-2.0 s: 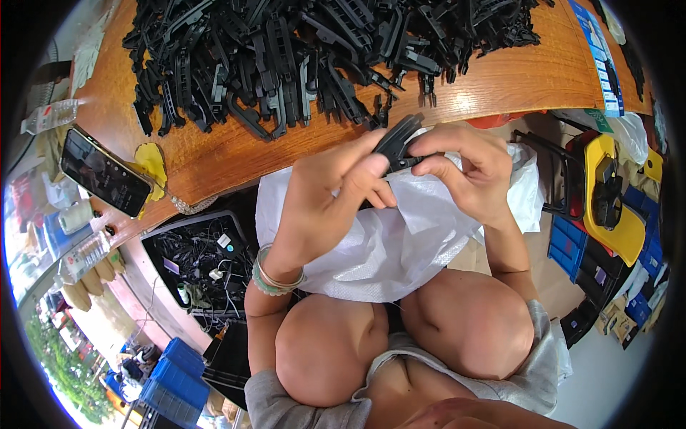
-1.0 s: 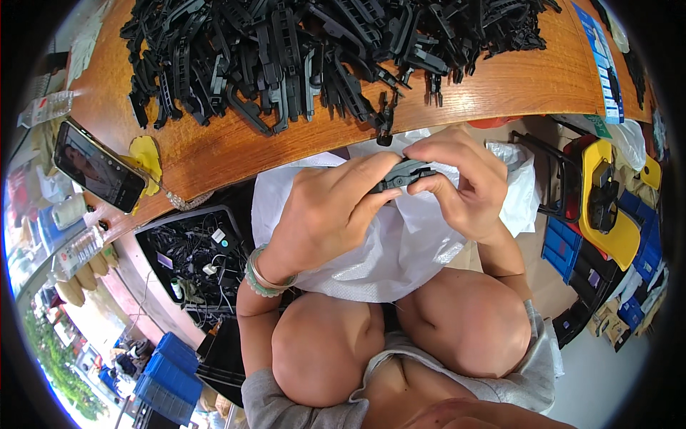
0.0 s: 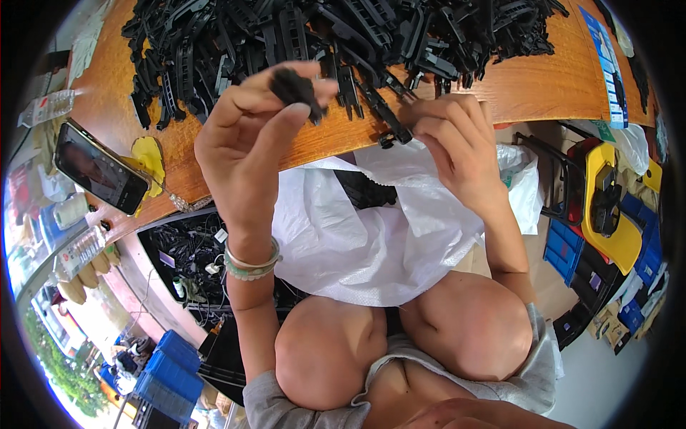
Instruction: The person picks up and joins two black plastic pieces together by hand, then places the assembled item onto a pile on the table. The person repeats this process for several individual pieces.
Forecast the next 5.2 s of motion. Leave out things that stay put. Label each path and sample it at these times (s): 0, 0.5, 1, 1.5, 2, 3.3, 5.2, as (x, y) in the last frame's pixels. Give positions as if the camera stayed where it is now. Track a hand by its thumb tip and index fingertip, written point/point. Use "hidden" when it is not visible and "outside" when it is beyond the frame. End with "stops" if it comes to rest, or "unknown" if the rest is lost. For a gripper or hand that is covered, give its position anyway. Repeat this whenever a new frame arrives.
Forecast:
long black plastic lever: (296, 92) (343, 128) (389, 152) (384, 174) (383, 174) (384, 206) hidden
small black plastic clip: (394, 136) (397, 148) (398, 173) (401, 182) (398, 177) hidden hidden
left hand: (297, 100)/(294, 86) (326, 134)/(341, 114) (384, 166)/(388, 143) (385, 193)/(384, 153) (387, 194)/(381, 153) (379, 219)/(390, 194) (314, 118)/(332, 91)
right hand: (423, 133)/(421, 121) (412, 143)/(410, 133) (410, 169)/(411, 156) (392, 191)/(396, 148) (391, 182)/(397, 149) (382, 236)/(373, 177) (447, 145)/(440, 114)

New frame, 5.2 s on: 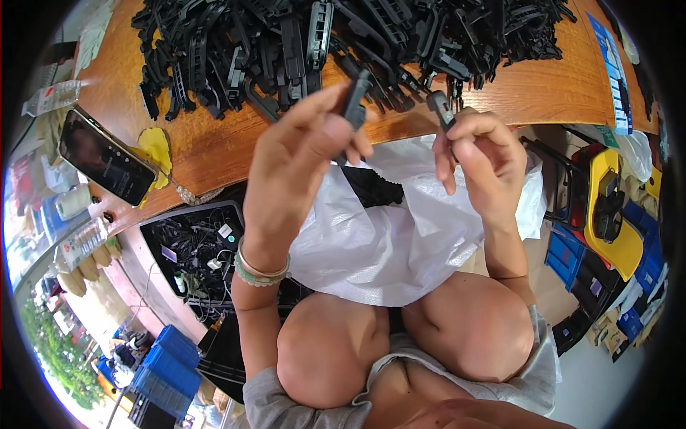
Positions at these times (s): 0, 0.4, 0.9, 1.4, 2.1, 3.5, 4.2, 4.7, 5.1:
long black plastic lever: (353, 109) (388, 152) (400, 160) (398, 168) hidden hidden hidden hidden hidden
small black plastic clip: (443, 114) (403, 169) (414, 177) (415, 174) hidden hidden hidden hidden hidden
long black plastic lever: hidden hidden hidden hidden (324, 21) (294, 126) (362, 149) (386, 170) (346, 219)
small black plastic clip: hidden hidden hidden hidden hidden (343, 71) (375, 162) (408, 165) hidden
left hand: (330, 112)/(347, 87) (390, 172)/(395, 142) (397, 191)/(392, 139) (395, 187)/(393, 149) (334, 24)/(304, 6) (271, 130)/(297, 110) (374, 171)/(365, 136) (389, 183)/(384, 146) (302, 102)/(297, 96)
right hand: (458, 144)/(452, 113) (414, 172)/(413, 155) (414, 179)/(422, 142) (407, 175)/(413, 146) (353, 77)/(353, 54) (346, 89)/(349, 65) (386, 165)/(388, 136) (402, 168)/(404, 140) (398, 137)/(399, 125)

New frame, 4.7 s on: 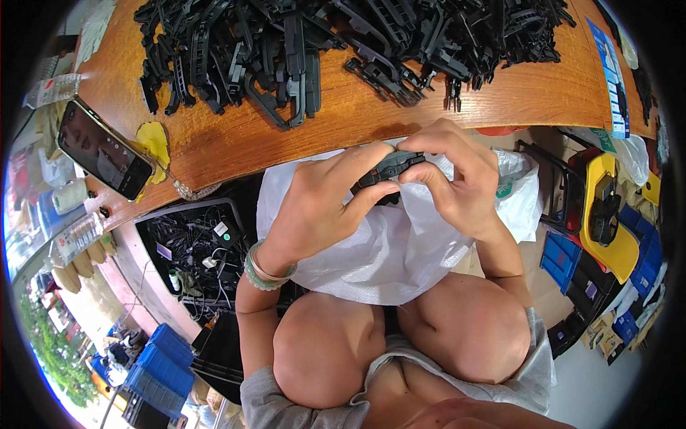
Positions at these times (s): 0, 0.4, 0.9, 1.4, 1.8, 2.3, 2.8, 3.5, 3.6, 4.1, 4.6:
long black plastic lever: (386, 168) (345, 216) hidden hidden hidden hidden hidden hidden hidden hidden hidden
long black plastic lever: hidden hidden (291, 59) (369, 129) (382, 156) (343, 189) (343, 189) hidden hidden hidden hidden
small black plastic clip: hidden hidden (405, 77) (389, 140) (406, 158) hidden hidden hidden hidden hidden hidden
long black plastic lever: hidden hidden hidden hidden hidden hidden (290, 86) (377, 140) (379, 143) (376, 150) hidden
small black plastic clip: hidden (367, 79) (367, 79) (367, 79) (367, 79) (367, 79) (378, 90) (398, 150) (396, 156) (400, 153) hidden
left hand: (389, 182)/(385, 145) (304, 99)/(299, 93) (298, 64)/(280, 63) (376, 142)/(371, 106) (381, 172)/(378, 134) (315, 126)/(310, 117) (279, 96)/(272, 94) (380, 159)/(375, 120) (378, 162)/(375, 125) (376, 168)/(371, 135) (319, 95)/(303, 97)
right hand: (401, 167)/(405, 139) (398, 136)/(400, 124) (412, 91)/(422, 78) (399, 148)/(393, 134) (396, 157)/(399, 121) (375, 167)/(369, 141) (389, 109)/(396, 98) (400, 152)/(407, 119) (398, 150)/(407, 111) (394, 156)/(394, 129) (402, 102)/(405, 92)

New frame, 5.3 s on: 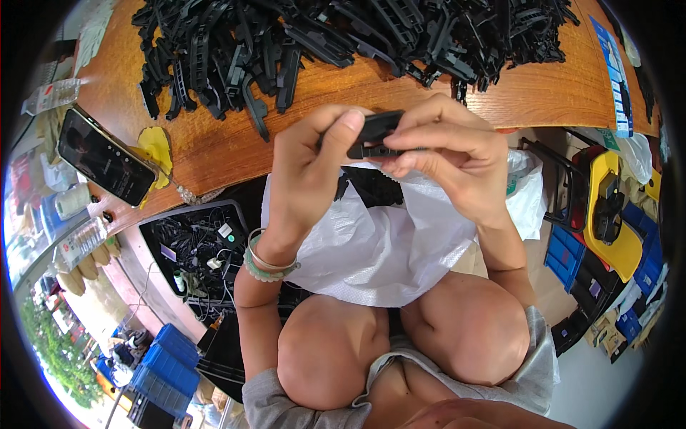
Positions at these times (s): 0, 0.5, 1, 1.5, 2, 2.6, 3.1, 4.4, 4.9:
long black plastic lever: (371, 129) (378, 144) (379, 161) (349, 199) hidden hidden hidden hidden hidden
small black plastic clip: (377, 152) (388, 157) (405, 160) hidden hidden hidden hidden hidden hidden
long black plastic lever: hidden hidden hidden hidden (342, 91) (399, 134) (402, 160) hidden hidden
small black plastic clip: hidden hidden hidden hidden (407, 107) (414, 155) (422, 164) hidden hidden
long black plastic lever: hidden hidden hidden hidden (361, 90) (361, 90) (361, 90) (423, 146) (410, 159)
left hand: (349, 113)/(364, 117) (384, 155)/(384, 122) (386, 172)/(379, 140) (310, 66)/(320, 44) (344, 111)/(346, 93) (391, 164)/(389, 123) (391, 175)/(394, 141) (400, 147)/(409, 139) (406, 182)/(408, 143)
right hand: (403, 151)/(390, 136) (402, 157)/(403, 139) (401, 159)/(406, 130) (404, 124)/(405, 111) (411, 118)/(417, 103) (405, 156)/(415, 141) (402, 176)/(415, 134) (425, 171)/(433, 156) (423, 174)/(439, 139)

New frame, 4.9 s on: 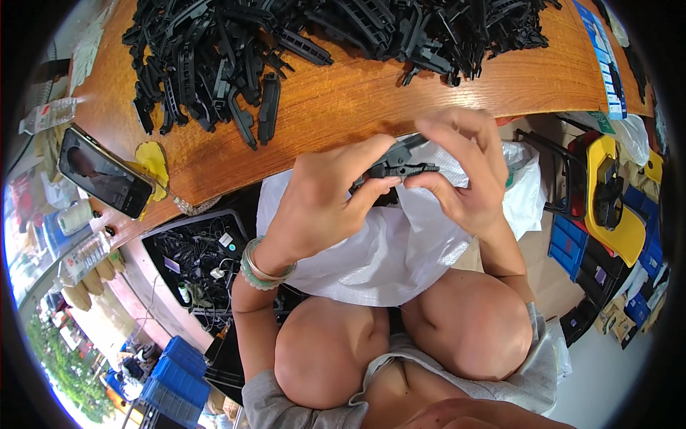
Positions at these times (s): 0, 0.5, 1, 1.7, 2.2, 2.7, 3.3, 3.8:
long black plastic lever: (268, 108) (268, 108) (269, 98) (322, 114) (359, 138) (366, 151) hidden hidden
small black plastic clip: hidden hidden hidden (360, 161) (382, 149) (393, 149) hidden hidden
left hand: (393, 179)/(391, 141) (391, 186)/(393, 148) (277, 106)/(263, 98) (316, 128)/(312, 106) (368, 161)/(359, 121) (374, 165)/(372, 133) (314, 78)/(319, 61) (235, 121)/(245, 106)
right hand: (408, 171)/(421, 134) (401, 177)/(411, 142) (319, 108)/(307, 84) (371, 162)/(366, 139) (382, 151)/(388, 123) (383, 158)/(387, 122) (363, 118)/(360, 104) (330, 101)/(332, 83)

